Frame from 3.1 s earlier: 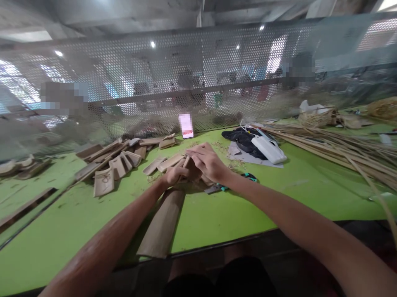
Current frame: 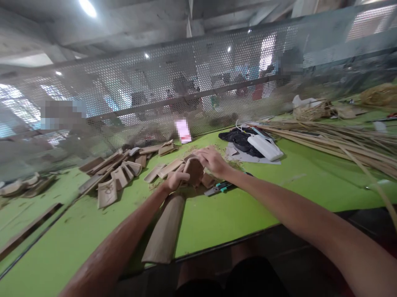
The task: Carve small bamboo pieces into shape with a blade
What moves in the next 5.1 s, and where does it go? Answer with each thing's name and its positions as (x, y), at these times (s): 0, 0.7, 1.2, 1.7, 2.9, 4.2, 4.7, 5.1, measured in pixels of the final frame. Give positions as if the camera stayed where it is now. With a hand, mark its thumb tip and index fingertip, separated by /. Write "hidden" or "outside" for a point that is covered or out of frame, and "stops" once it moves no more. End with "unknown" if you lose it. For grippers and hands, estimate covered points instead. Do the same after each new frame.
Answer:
right hand: (197, 154)/(192, 156) (196, 157)/(186, 154) (193, 162)/(182, 159) (193, 158)/(185, 156) (193, 156)/(189, 159) (194, 159)/(194, 165) stops

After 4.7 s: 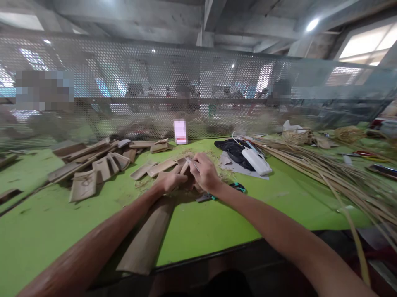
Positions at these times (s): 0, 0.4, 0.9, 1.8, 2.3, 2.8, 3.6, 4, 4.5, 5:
white sandpaper piece: (190, 161) (190, 158) (198, 155) (194, 164) hidden hidden hidden hidden (201, 154) hidden
right hand: (191, 161)/(189, 166) (191, 160)/(191, 166) (197, 156)/(189, 151) (191, 162)/(181, 154) (191, 161)/(181, 159) (191, 159)/(183, 160) (194, 156)/(187, 159) (193, 156)/(186, 156) (196, 154)/(192, 151) (194, 155)/(185, 157)

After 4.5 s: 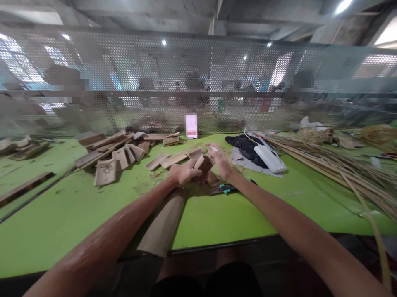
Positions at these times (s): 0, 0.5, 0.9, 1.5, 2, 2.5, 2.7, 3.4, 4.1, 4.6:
white sandpaper piece: (213, 149) hidden hidden hidden hidden hidden hidden (212, 157) stops
right hand: (209, 149)/(204, 146) (207, 150)/(198, 152) (207, 150)/(197, 152) (209, 150)/(200, 154) (207, 153)/(197, 154) (206, 153)/(194, 154) (208, 152)/(198, 155) (211, 151)/(202, 156) (207, 152)/(197, 157) (209, 153)/(199, 158)

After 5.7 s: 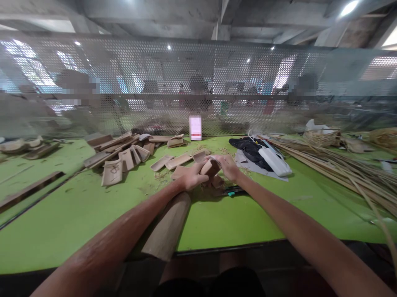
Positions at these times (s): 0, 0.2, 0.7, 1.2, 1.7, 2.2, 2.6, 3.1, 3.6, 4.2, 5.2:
left hand: (209, 179)/(213, 171) (207, 177)/(214, 168) (210, 167)/(213, 169) (204, 169)/(209, 161) (211, 160)/(214, 156) (199, 161)/(199, 157) (207, 165)/(204, 162) (208, 167)/(209, 165) (207, 167)/(207, 168) stops
right hand: (214, 155)/(203, 160) (214, 156)/(204, 159) (221, 152)/(210, 156) (222, 151)/(214, 160) (219, 152)/(208, 153) (217, 152)/(206, 152) (220, 148)/(209, 149) (216, 148)/(206, 153) (216, 146)/(205, 154) (213, 151)/(204, 157) (212, 152)/(204, 158)

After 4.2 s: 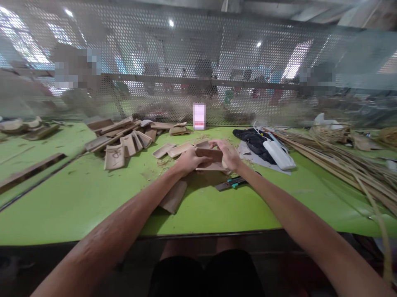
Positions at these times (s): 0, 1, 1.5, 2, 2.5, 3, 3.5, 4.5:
right hand: (218, 141)/(208, 147) (218, 142)/(208, 148) (225, 136)/(210, 143) unknown

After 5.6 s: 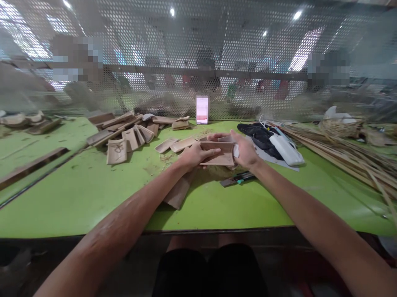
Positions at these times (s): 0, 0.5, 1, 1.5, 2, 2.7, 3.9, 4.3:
white sandpaper piece: (235, 149) (236, 149) (235, 153) (236, 152) (234, 152) (233, 147) (225, 145) (232, 145)
right hand: (228, 127)/(214, 133) (229, 129)/(216, 137) (225, 134)/(214, 141) (223, 136)/(214, 141) (222, 138)/(212, 143) (228, 132)/(215, 137) (225, 132)/(214, 139) (229, 130)/(219, 137)

